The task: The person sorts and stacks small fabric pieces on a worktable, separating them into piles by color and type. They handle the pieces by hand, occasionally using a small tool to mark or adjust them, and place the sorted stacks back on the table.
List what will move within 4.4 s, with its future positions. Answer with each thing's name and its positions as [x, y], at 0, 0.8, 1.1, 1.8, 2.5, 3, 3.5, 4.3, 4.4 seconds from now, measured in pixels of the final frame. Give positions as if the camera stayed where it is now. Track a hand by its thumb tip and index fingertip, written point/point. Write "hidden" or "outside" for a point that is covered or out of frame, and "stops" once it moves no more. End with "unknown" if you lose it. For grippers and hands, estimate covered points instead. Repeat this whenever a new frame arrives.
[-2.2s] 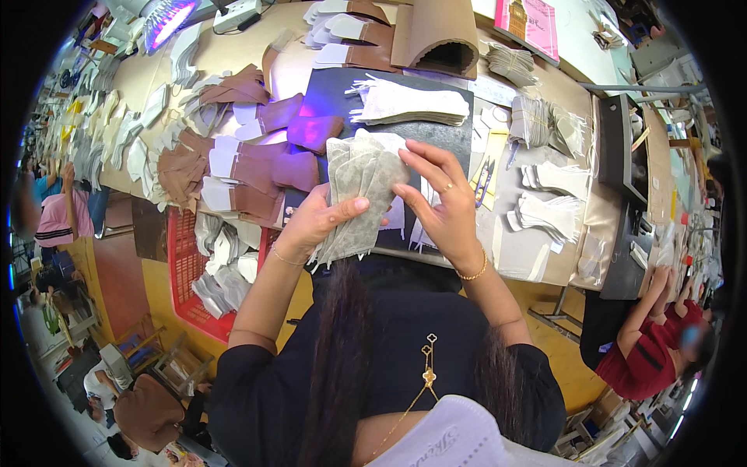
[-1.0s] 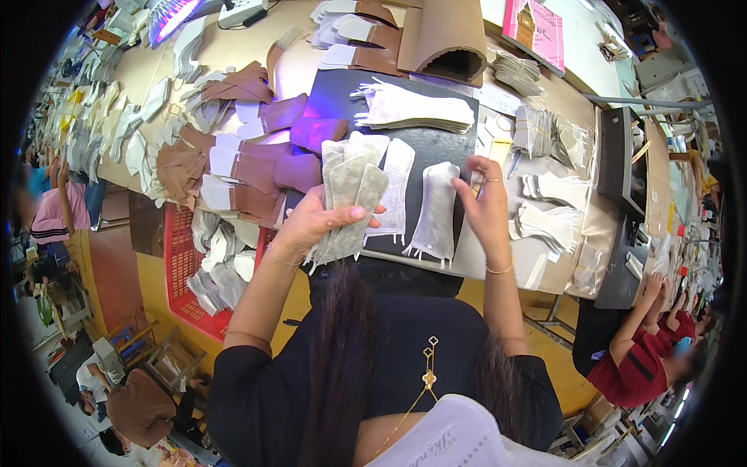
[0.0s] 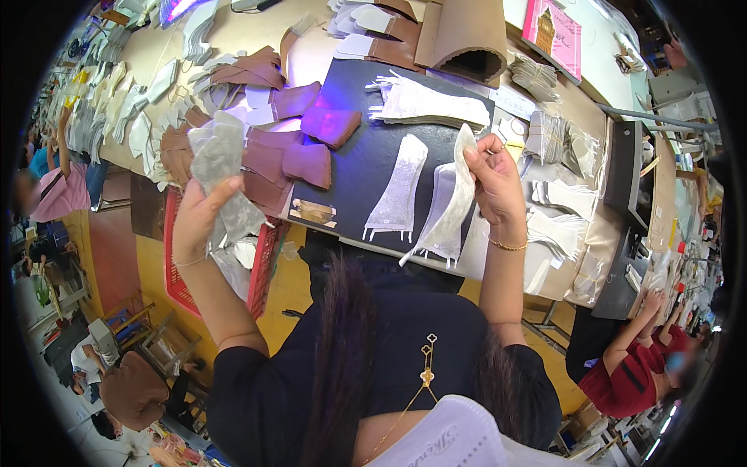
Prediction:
stack of grey-white fabric pieces: [222, 175] [360, 198] [362, 199] [367, 195] [344, 180] [348, 180] [372, 193] [341, 191] [347, 189]
left hand: [243, 176]/[245, 156] [352, 198]/[384, 196] [349, 182]/[396, 180] [366, 182]/[394, 188] [347, 193]/[366, 182] [354, 172]/[374, 171] [365, 177]/[394, 187] [332, 175]/[367, 182] [336, 171]/[371, 182]
right hand: [461, 146]/[468, 150] [396, 206]/[397, 190] [463, 211]/[465, 198] [400, 191]/[403, 157] [385, 178]/[386, 140] [509, 200]/[515, 192] [401, 193]/[402, 159] [368, 189]/[368, 154] [369, 193]/[368, 168]

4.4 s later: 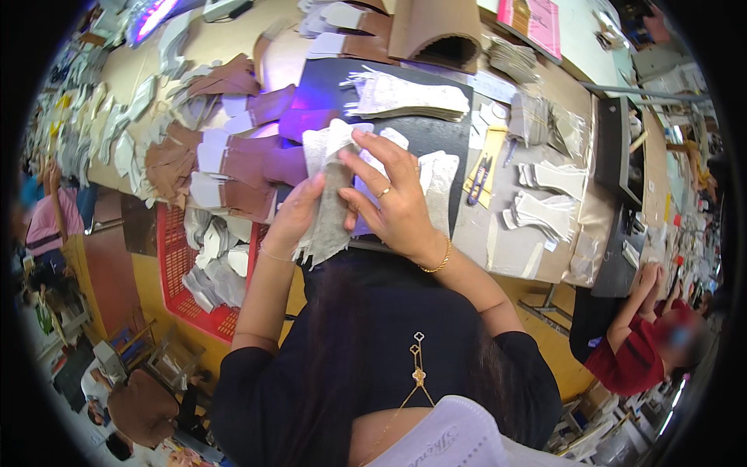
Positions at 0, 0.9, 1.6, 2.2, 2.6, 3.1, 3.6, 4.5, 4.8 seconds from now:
stack of grey-white fabric pieces: [328, 189] [325, 179] [354, 187] [269, 174] [329, 185] [337, 178] [307, 155] [342, 201] [268, 182]
left hand: [315, 172]/[352, 179] [330, 178]/[352, 171] [349, 180]/[375, 192] [244, 160]/[289, 164] [306, 163]/[346, 175] [333, 180]/[351, 176] [309, 176]/[321, 178] [324, 184]/[354, 177] [256, 161]/[279, 143]
right hand: [350, 192]/[346, 166] [400, 193]/[407, 181] [387, 179]/[393, 145] [374, 164]/[377, 133] [378, 189]/[386, 169] [441, 167]/[459, 144] [415, 196]/[424, 185] [373, 178]/[381, 170] [539, 210]/[550, 188]

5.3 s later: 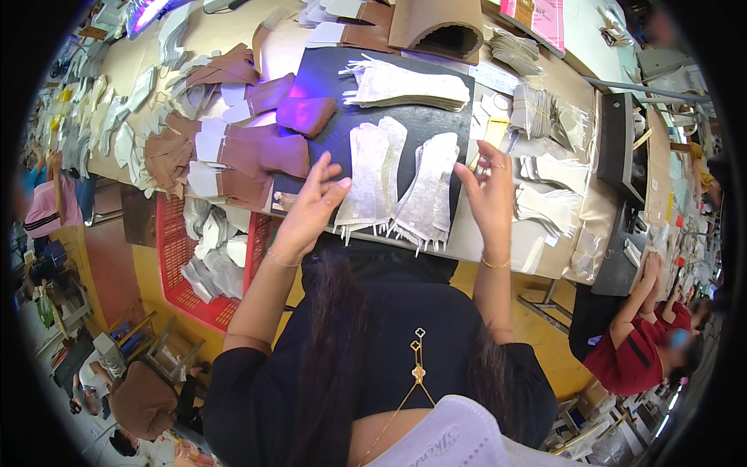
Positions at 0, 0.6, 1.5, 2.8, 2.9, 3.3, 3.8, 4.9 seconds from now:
stack of grey-white fabric pieces: [373, 177] [409, 181] [392, 188] [409, 166] [412, 166] [395, 175] [398, 172] [413, 121]
small pile of white fabric pieces: [427, 193] [429, 178] [416, 183] hidden hidden hidden hidden hidden
left hand: [347, 177]/[328, 155] [400, 184]/[378, 169] [386, 189]/[391, 176] [398, 203]/[388, 159] [391, 202]/[391, 161] [378, 199]/[382, 157] [380, 189]/[383, 154] [390, 136]/[420, 99]
right hand: [455, 168]/[477, 143] [414, 192]/[438, 176] [409, 198]/[428, 176] [419, 184]/[436, 149] [438, 183]/[470, 138] [405, 197]/[402, 146] [421, 194]/[424, 146] [457, 138]/[482, 119]

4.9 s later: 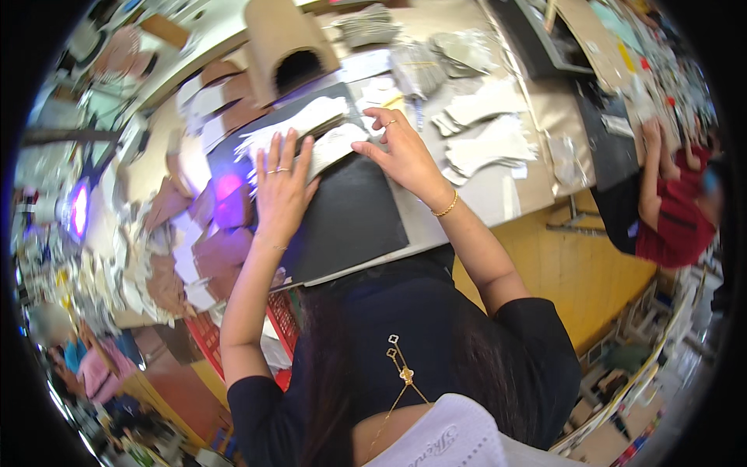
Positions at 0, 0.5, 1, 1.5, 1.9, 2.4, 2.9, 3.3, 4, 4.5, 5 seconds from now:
stack of grey-white fabric pieces: [324, 152] [309, 160] stops
stack of grey-white fabric pieces: [490, 149] [478, 157] [481, 180] [339, 224] [333, 219] [333, 214] [323, 234] [261, 257] [284, 249] [289, 244] [294, 242]
left hand: [312, 179]/[308, 136] [338, 194]/[328, 147] [396, 244]/[389, 202] [293, 195]/[345, 178] [322, 224]/[344, 201] [335, 230]/[342, 201] [325, 236]/[341, 217] [274, 269]/[285, 245] [287, 262]/[295, 228] [296, 256]/[301, 224] [303, 251]/[309, 225]
right hand: [358, 147]/[373, 113] [491, 160]/[477, 138] [483, 193]/[477, 165] [338, 232]/[310, 191] [344, 222]/[354, 164] [348, 212]/[348, 178] [343, 223]/[342, 203] [331, 210]/[334, 186] [316, 236]/[312, 227] [321, 230]/[325, 216] [330, 223]/[335, 208]

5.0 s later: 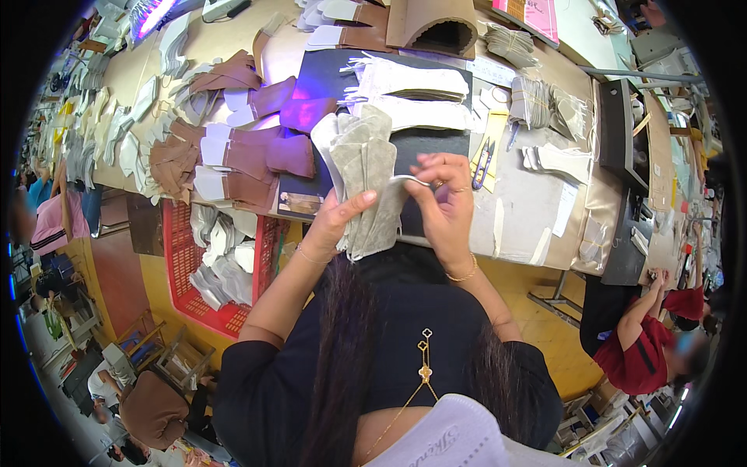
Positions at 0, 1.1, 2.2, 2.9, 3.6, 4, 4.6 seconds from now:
stack of grey-white fabric pieces: [360, 177] [295, 173] [363, 189] [355, 198] [340, 171] [451, 197] [321, 158]
left hand: [370, 190]/[377, 172] [298, 182]/[319, 165] [363, 219]/[368, 180] [367, 218]/[378, 186] [351, 186]/[370, 161] [480, 217]/[477, 191] [352, 193]/[343, 149]
right hand: [414, 179]/[427, 168] [405, 172]/[414, 163] [383, 184]/[377, 132] [573, 189]/[580, 178] [583, 188]/[575, 173] [519, 201]/[512, 187] [451, 164]/[455, 145]

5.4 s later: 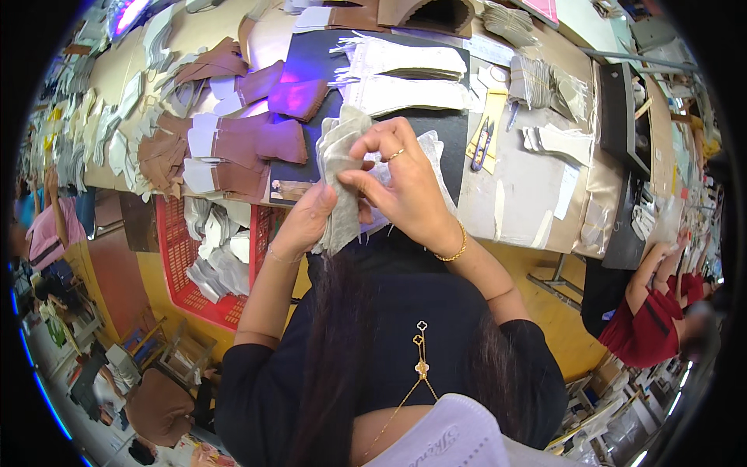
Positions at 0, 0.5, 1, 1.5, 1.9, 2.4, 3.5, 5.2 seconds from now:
stack of grey-white fabric pieces: [341, 177] [258, 175] [315, 171] [293, 165] [315, 169] [345, 165] [324, 164] [319, 173]
left hand: [319, 183]/[366, 175] [242, 172]/[282, 153] [302, 188]/[344, 176] [275, 158]/[321, 146] [297, 161]/[350, 157] [334, 171]/[366, 173] [304, 154]/[354, 156] [303, 157]/[349, 163]
right hand: [350, 173]/[355, 154] [379, 160]/[376, 131] [346, 177]/[351, 159] [391, 229]/[405, 214] [451, 147]/[459, 115] [394, 205]/[399, 191] [447, 151]/[448, 120] [485, 175]/[485, 149]

